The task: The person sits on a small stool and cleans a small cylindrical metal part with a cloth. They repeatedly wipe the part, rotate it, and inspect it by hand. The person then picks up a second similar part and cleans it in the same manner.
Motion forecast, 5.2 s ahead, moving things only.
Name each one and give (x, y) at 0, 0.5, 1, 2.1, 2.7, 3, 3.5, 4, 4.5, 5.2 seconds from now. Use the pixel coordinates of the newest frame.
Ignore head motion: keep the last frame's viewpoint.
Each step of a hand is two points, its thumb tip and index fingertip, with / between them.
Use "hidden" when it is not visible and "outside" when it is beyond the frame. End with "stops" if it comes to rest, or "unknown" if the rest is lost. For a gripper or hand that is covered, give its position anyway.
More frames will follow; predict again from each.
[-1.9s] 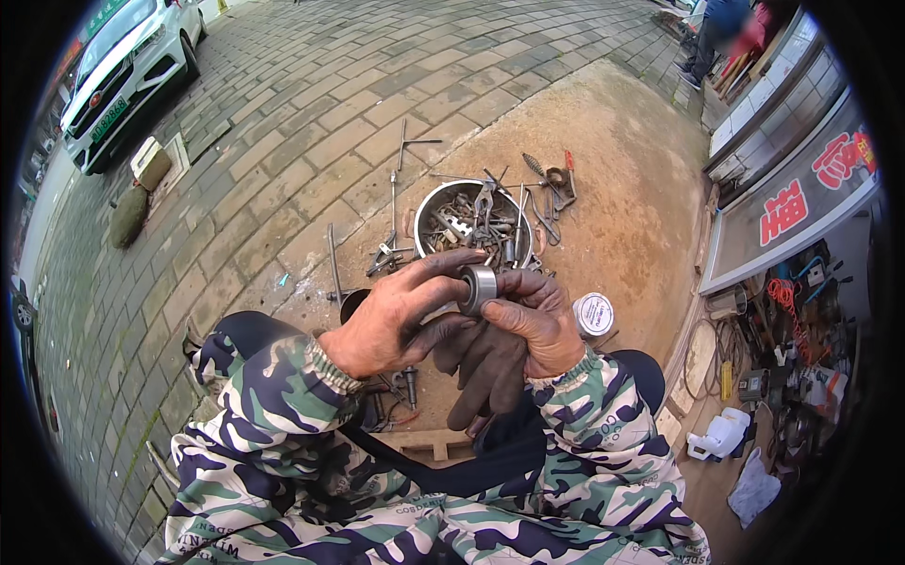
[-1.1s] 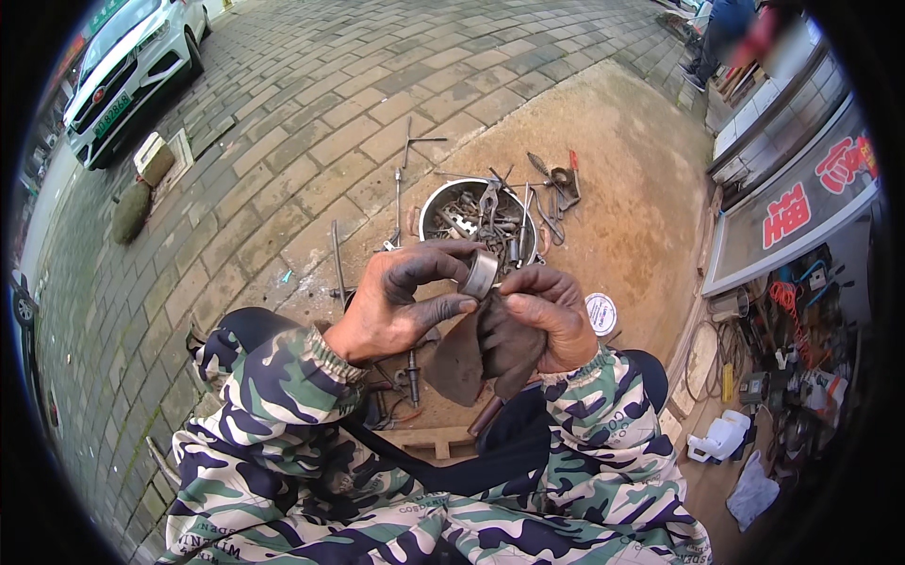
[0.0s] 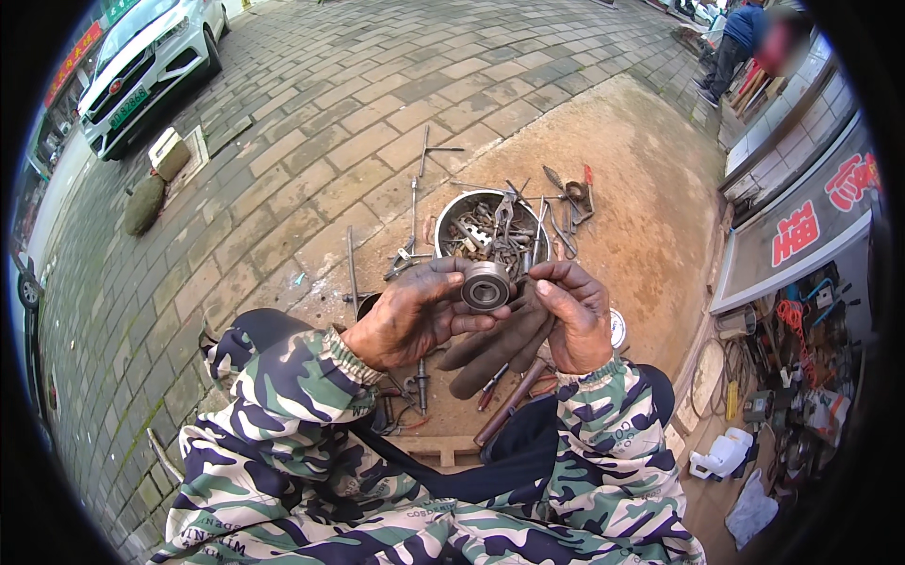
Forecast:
steel ball bearing: (485, 288) (489, 284) (495, 293) (485, 288) (499, 308) (458, 253) (439, 238) (449, 243) (459, 248) (467, 258)
dirty brown cloth glove: (502, 343) (511, 318) (490, 348) (505, 338) (491, 335) (501, 331) (516, 310) (522, 308) (514, 314) (539, 313)
left hand: (460, 273)/(491, 274) (479, 308)/(488, 285) (492, 322)/(495, 303) (490, 319)/(483, 284) (501, 332)/(506, 283) (422, 240)/(481, 237) (409, 227)/(446, 221) (457, 240)/(481, 258) (428, 236)/(463, 239) (484, 263)/(476, 237)
right hand: (543, 283)/(534, 269) (535, 296)/(530, 269) (509, 303)/(504, 272) (542, 289)/(537, 256) (514, 289)/(515, 274) (543, 257)/(533, 264) (534, 264)/(528, 269) (545, 254)/(536, 266) (550, 270)/(546, 271) (587, 282)/(587, 281)

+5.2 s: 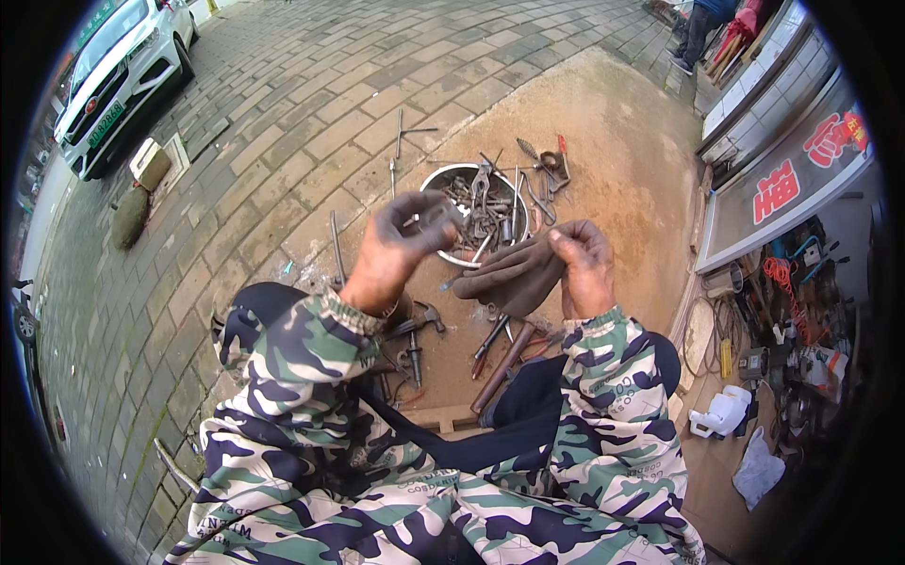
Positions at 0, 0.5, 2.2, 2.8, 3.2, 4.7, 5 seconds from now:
steel ball bearing: (436, 222) (285, 187) (406, 255) (433, 275) (442, 277) (462, 239) (463, 249)
dirty brown cloth glove: (515, 275) (555, 288) (486, 230) stops
left hand: (452, 224)/(442, 203) (268, 174)/(306, 165) (377, 224)/(427, 238) (407, 249)/(446, 270) (427, 252)/(446, 266) (450, 293)/(467, 236) (450, 288)/(456, 252)
right hand: (555, 235)/(555, 234) (597, 232)/(599, 229) (528, 234)/(524, 221) (452, 300)/(456, 235) (443, 298)/(444, 245) (490, 247)/(463, 217) (496, 253)/(461, 215)

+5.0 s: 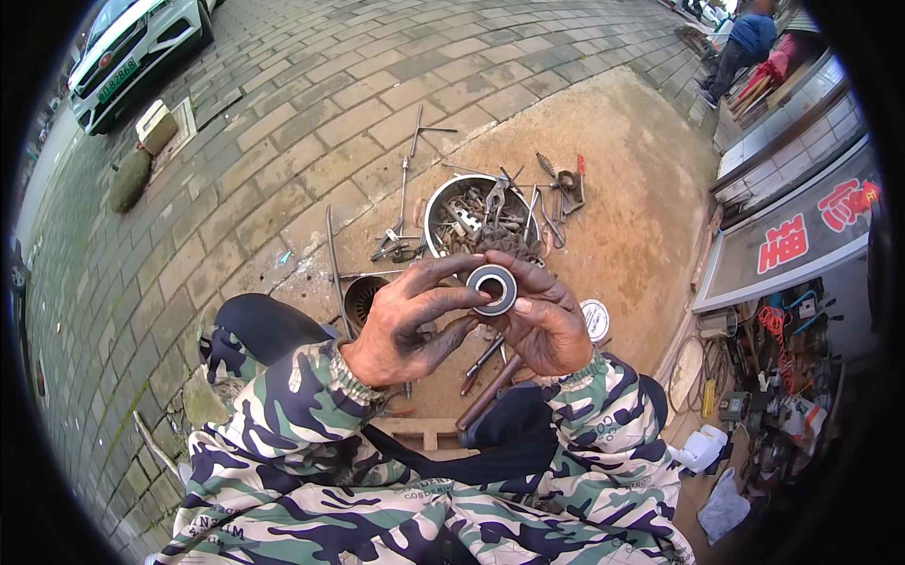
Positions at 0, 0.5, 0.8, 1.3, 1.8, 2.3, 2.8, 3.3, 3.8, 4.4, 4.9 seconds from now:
steel ball bearing: (491, 290) (492, 295) (493, 299) (485, 288) (298, 184) (247, 200) (240, 226) (332, 240) (437, 322) hidden hidden
black rubber seal ring: (409, 358) (409, 358) (409, 358) (409, 358) (409, 358) (409, 358) (409, 358) (440, 358) (499, 309) (484, 327) (416, 278)
stepped steel shaft: (413, 366) (413, 366) (413, 366) (413, 366) (413, 366) (413, 366) (415, 370) (440, 360) (493, 294) (465, 316) (469, 324)
left hand: (470, 326)/(484, 294) (471, 322)/(471, 288) (471, 325)/(474, 281) (473, 320)/(471, 260) (274, 191)/(320, 178) (226, 204)/(275, 183) (227, 218)/(267, 198) (312, 203)/(341, 219) (481, 363)/(484, 275) (492, 357)/(490, 310) (431, 288)/(433, 258)
right hand: (524, 300)/(492, 252) (509, 310)/(485, 257) (509, 317)/(484, 262) (499, 317)/(490, 257) (605, 254)/(600, 231) (484, 338)/(486, 331) (408, 384)/(420, 385) (456, 372)/(459, 376) (499, 340)/(494, 316) (484, 355)/(490, 325) (486, 362)/(489, 365)

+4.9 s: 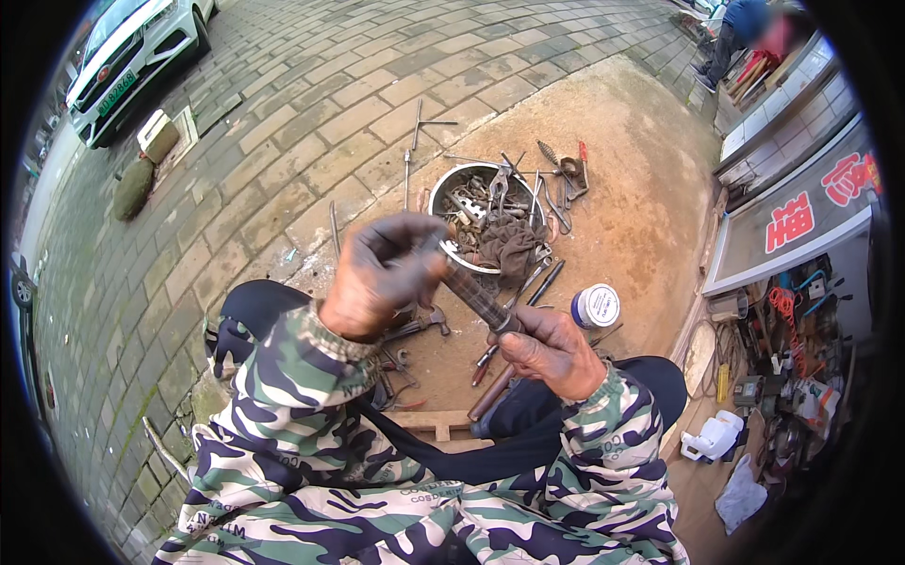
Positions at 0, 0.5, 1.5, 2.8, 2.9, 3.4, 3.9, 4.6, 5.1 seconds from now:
steel ball bearing: hidden (344, 249) (345, 263) (397, 300) (396, 300) (422, 320) hidden hidden hidden
dirty brown cloth glove: (508, 243) (508, 243) (509, 241) (502, 283) (472, 304) (471, 332) (472, 347) (469, 330) (460, 349)
black rubber seal ring: (421, 254) (350, 196) (349, 217) (434, 246) (429, 251) (469, 273) (475, 268) (474, 285) (472, 293)
stepped steel shaft: (478, 299) (516, 295) (422, 378) stops
left hand: (436, 257)/(439, 231) (325, 177)/(376, 182) (323, 197)/(375, 192) (400, 217)/(448, 235) (407, 220)/(455, 237) (444, 248)/(466, 275) (462, 278)/(462, 261) (457, 296)/(459, 277) (459, 303)/(458, 286)
right hand: (498, 339)/(501, 344) (516, 322)/(529, 305) (504, 273)/(535, 274) (567, 231)/(552, 238) (535, 248)/(529, 246) (485, 279)/(486, 272) (488, 278)/(490, 276) (484, 301)/(492, 283) (487, 303)/(493, 296)

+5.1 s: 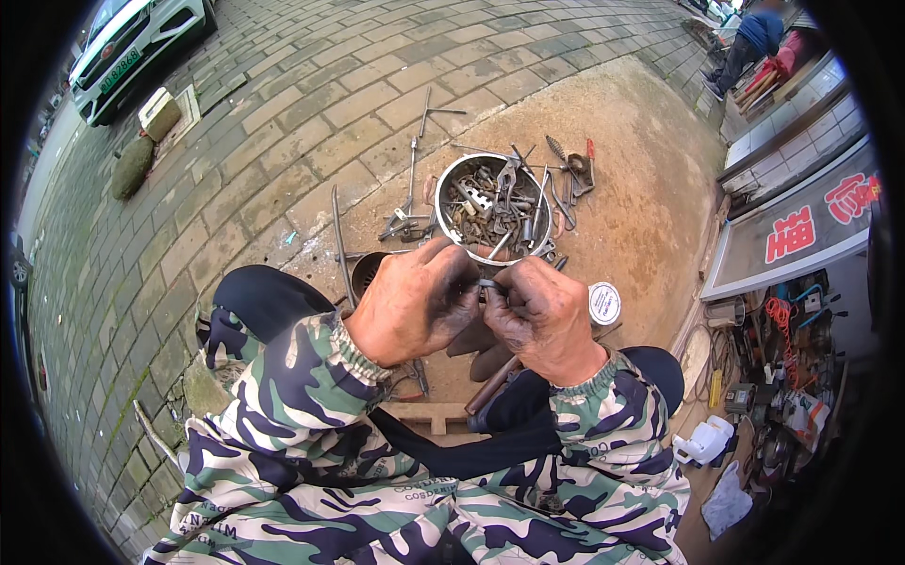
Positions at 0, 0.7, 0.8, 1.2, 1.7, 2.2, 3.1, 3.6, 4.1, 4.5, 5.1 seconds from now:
steel ball bearing: hidden hidden hidden hidden hidden (435, 302) (464, 285) (475, 285) (479, 275) stops
dirty brown cloth glove: (481, 343) (484, 348) (480, 355) (462, 360) (482, 353) (488, 345) (475, 341) (476, 342) (486, 339) (473, 332) (481, 346)
black rubber seal ring: (485, 284) (478, 298) (474, 303) (467, 321) (493, 292) (495, 288) (481, 287) (484, 289) (493, 290) (494, 289) (497, 283)
left hand: (470, 294)/(470, 276) (470, 307)/(460, 292) (465, 313)/(455, 298) (460, 315)/(454, 303) (468, 314)/(467, 288) (472, 304)/(464, 284) (450, 317)/(480, 228) (458, 259)/(490, 252) (474, 283)/(493, 253) (480, 294)/(495, 245) (458, 277)/(492, 247)
right hand: (498, 295)/(505, 289) (486, 307)/(507, 301) (483, 314)/(503, 309) (475, 317)/(488, 315) (484, 327)/(482, 257) (484, 323)/(487, 254) (472, 320)/(480, 259) (479, 319)/(488, 262) (490, 318)/(494, 250) (491, 312)/(502, 244) (487, 309)/(506, 252)

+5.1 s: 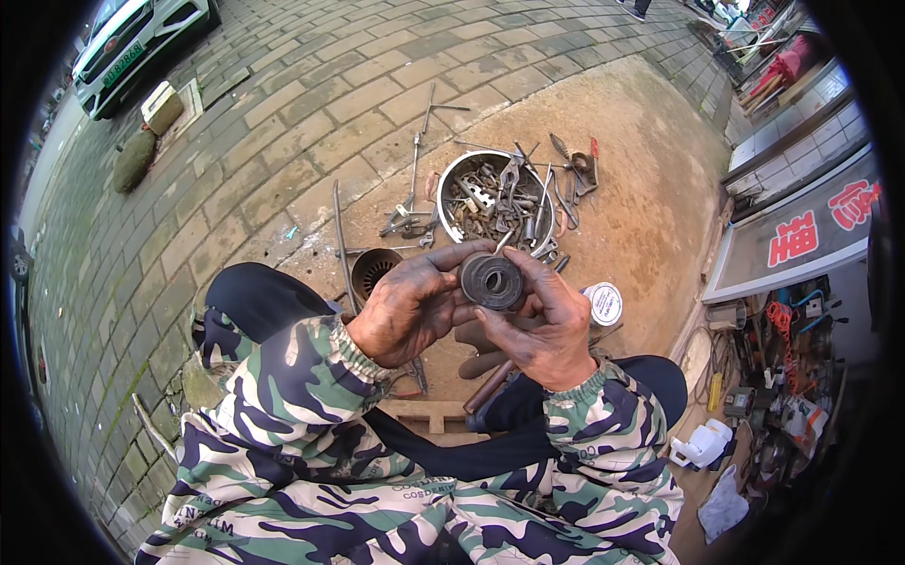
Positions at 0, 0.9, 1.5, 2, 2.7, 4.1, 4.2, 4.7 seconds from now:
steel ball bearing: (478, 273) (474, 271) (458, 282) (453, 292) (451, 298) (393, 284) (405, 286) hidden
dirty brown cloth glove: (481, 347) (486, 341) (490, 344) (484, 339) (484, 338) (466, 338) (469, 337) (500, 330)
black rubber seal ring: (498, 284) (492, 281) (501, 277) (502, 275) (507, 274) (406, 257) (418, 259) (476, 278)
left hand: (459, 278)/(493, 247) (462, 288)/(489, 246) (467, 270)/(480, 250) (469, 269)/(475, 261) (471, 269)/(478, 267) (397, 254)/(395, 256) (407, 256)/(404, 258) (468, 275)/(467, 279)
right hand: (487, 310)/(508, 252) (482, 314)/(511, 250) (490, 304)/(517, 248) (489, 302)/(515, 247) (498, 287)/(506, 259) (471, 326)/(472, 321) (469, 327)/(470, 322) (542, 347)/(545, 351)

